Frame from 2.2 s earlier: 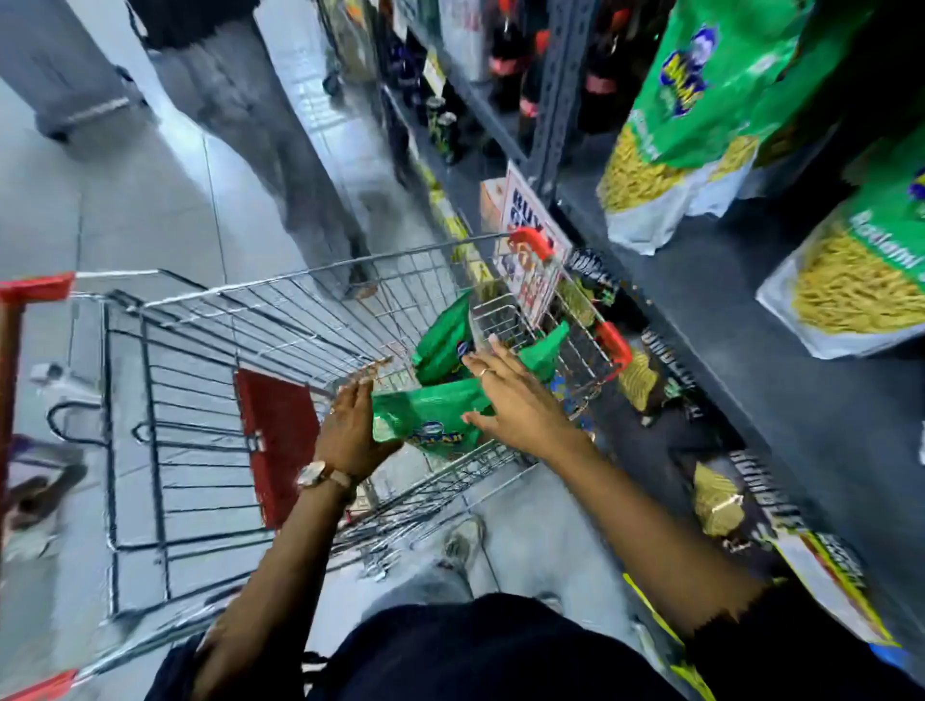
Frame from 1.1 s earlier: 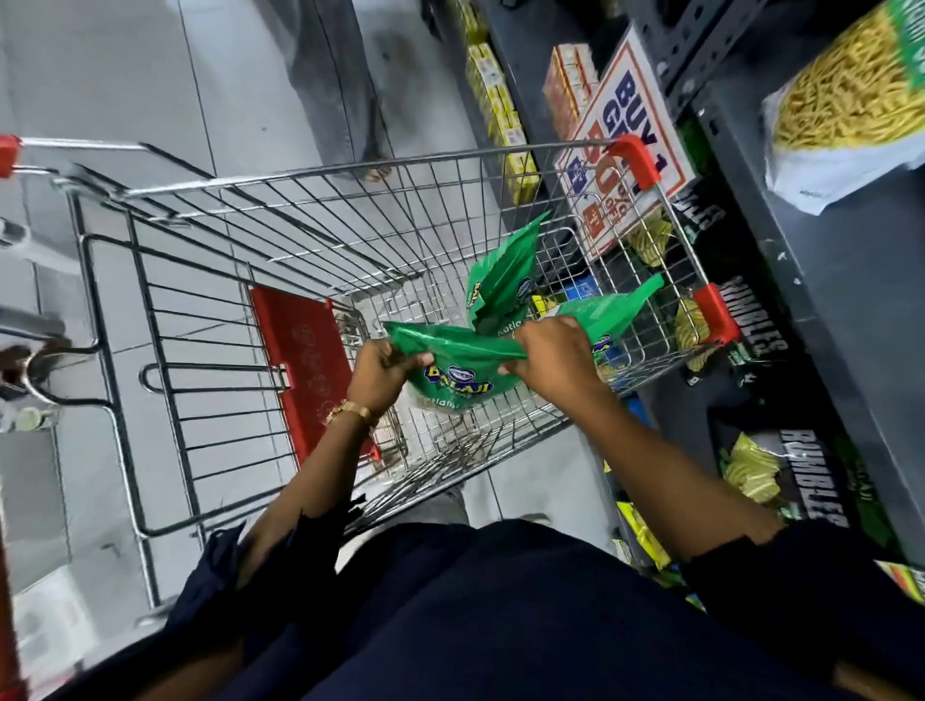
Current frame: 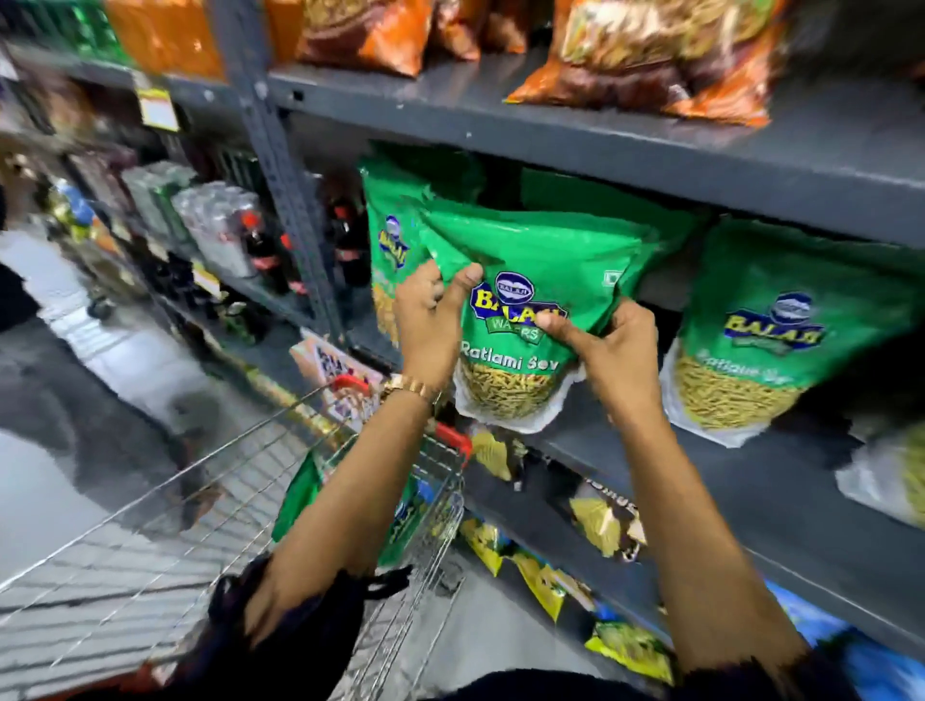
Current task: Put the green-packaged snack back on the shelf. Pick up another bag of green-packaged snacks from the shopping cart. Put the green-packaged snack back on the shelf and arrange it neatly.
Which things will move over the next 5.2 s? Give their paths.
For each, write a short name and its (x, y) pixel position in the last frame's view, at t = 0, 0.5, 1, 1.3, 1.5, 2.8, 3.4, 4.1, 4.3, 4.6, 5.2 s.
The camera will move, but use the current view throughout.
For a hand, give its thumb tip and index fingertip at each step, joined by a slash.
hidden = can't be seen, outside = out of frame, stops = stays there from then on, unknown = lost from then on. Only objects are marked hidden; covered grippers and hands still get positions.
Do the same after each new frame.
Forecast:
green Balaji Ratlami Sev bag: (520, 311) (549, 316) (544, 310) stops
green Balaji Ratlami Sev bag: (403, 520) (403, 520) (403, 520) (403, 520) (403, 520) (375, 463) (710, 408) (730, 385) stops
green Balaji Ratlami Sev bag: (299, 499) (299, 499) (299, 499) (299, 499) (299, 499) (299, 499) (299, 499) (299, 499) (299, 499) (299, 499) (311, 523)
left hand: (479, 264)/(446, 302) (527, 260)/(506, 293) (510, 276)/(501, 298) (431, 347)/(428, 340) (355, 462)/(367, 476) (321, 458)/(329, 478) (671, 342)/(619, 376) (647, 357)/(647, 354) (539, 388)/(541, 385) (310, 521)/(316, 530) (339, 573)/(304, 581)
right hand: (533, 310)/(562, 321) (560, 316)/(578, 326) (558, 304)/(595, 335) (515, 367)/(580, 337) (391, 437)/(397, 399) (414, 436)/(404, 399) (777, 370)/(807, 340) (769, 363)/(826, 313) (572, 393)/(586, 355) (356, 499)/(353, 457) (357, 519)/(345, 494)

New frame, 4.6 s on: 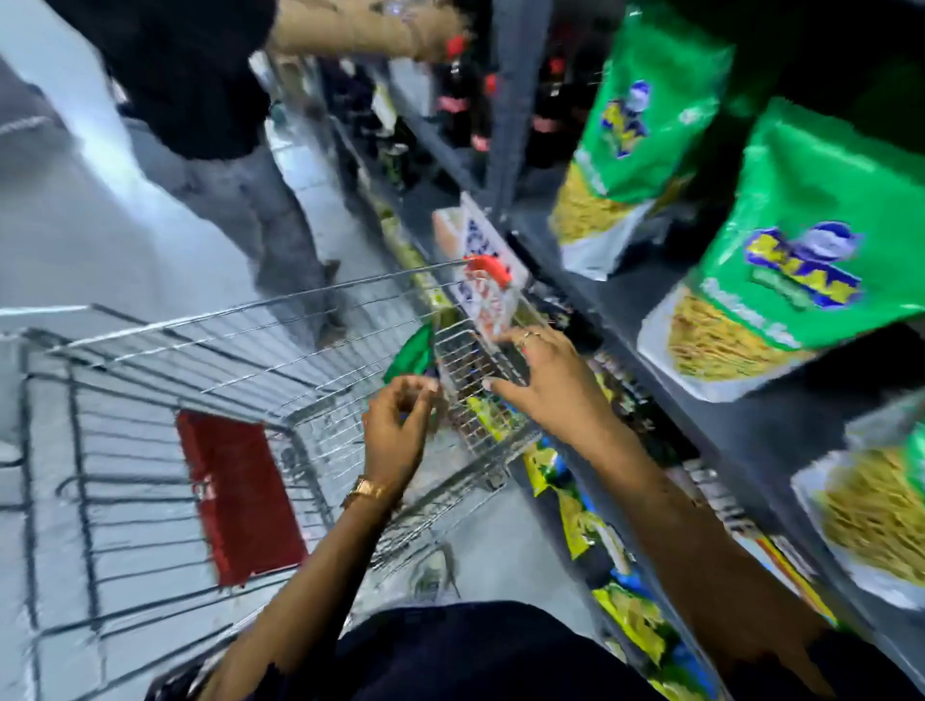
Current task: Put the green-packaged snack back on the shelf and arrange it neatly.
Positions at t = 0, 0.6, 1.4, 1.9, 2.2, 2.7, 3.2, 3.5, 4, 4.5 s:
green Balaji Ratlami Sev bag: (415, 361) (412, 380) (402, 371) (491, 330) (659, 384) outside outside outside outside outside
left hand: (436, 385)/(438, 396) (424, 434)/(391, 424) (383, 400)/(379, 393) (445, 333)/(429, 357) (602, 368)/(583, 373) outside outside outside outside outside
right hand: (487, 387)/(495, 345) (453, 396)/(448, 369) (403, 389)/(418, 365) (477, 367)/(506, 324) (630, 418)/(671, 389) outside outside outside outside outside

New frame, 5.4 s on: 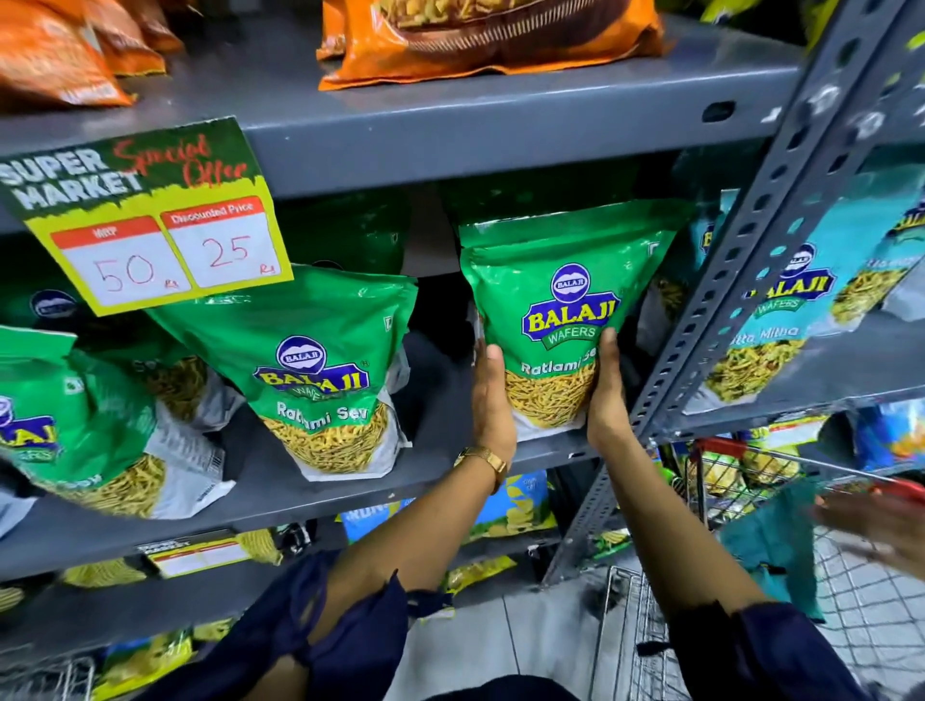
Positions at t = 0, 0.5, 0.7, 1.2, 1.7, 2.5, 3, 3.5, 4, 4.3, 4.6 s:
green Balaji Ratlami Sev bag: (79, 434) (79, 434) (79, 434) (79, 434) (79, 434) (84, 405) (163, 381) (153, 389) (163, 386) (194, 385) (194, 385)
green Balaji Ratlami Sev bag: (311, 369) (311, 369) (311, 369) (335, 367) (355, 368) (372, 374) stops
green Balaji Ratlami Sev bag: (561, 315) (569, 344) (569, 344) (569, 344) (569, 344) (569, 344) (569, 344) (569, 344) (569, 344) hidden hidden
left hand: (506, 344)/(506, 340) (501, 455)/(464, 385) (421, 488)/(353, 415) (247, 387)/(286, 359) (269, 391)/(320, 379) outside/(30, 429) outside/(96, 412) outside/(58, 404) outside/(42, 415) outside outside
right hand: (597, 329)/(570, 321) (549, 429)/(580, 382) (442, 456)/(455, 408) (384, 366)/(407, 348) (389, 362)/(367, 356) (74, 491)/(192, 416) (142, 397)/(202, 379) (46, 435)/(110, 409) (58, 421)/(116, 395) outside/(19, 508) outside

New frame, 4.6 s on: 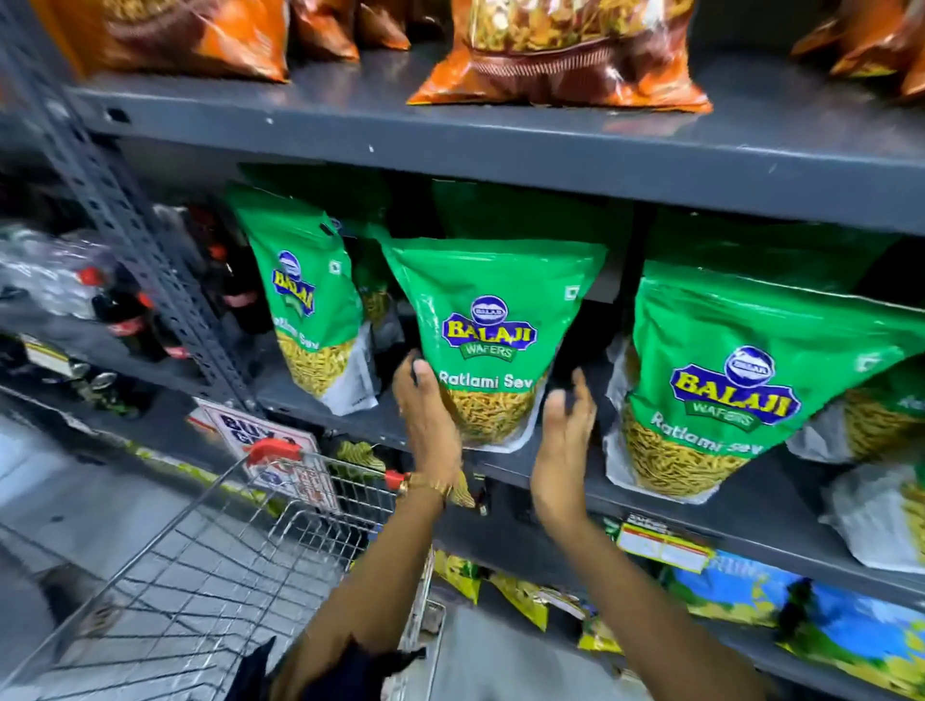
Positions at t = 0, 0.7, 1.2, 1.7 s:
green Balaji Ratlami Sev bag: (488, 340) (500, 344) (508, 339) (508, 339)
left hand: (418, 358)/(428, 354) (420, 340)/(465, 335) (262, 327)/(289, 337) (236, 313)/(292, 323)
right hand: (552, 391)/(573, 365) (575, 372)/(565, 367) (348, 371)/(393, 350) (307, 319)/(357, 309)

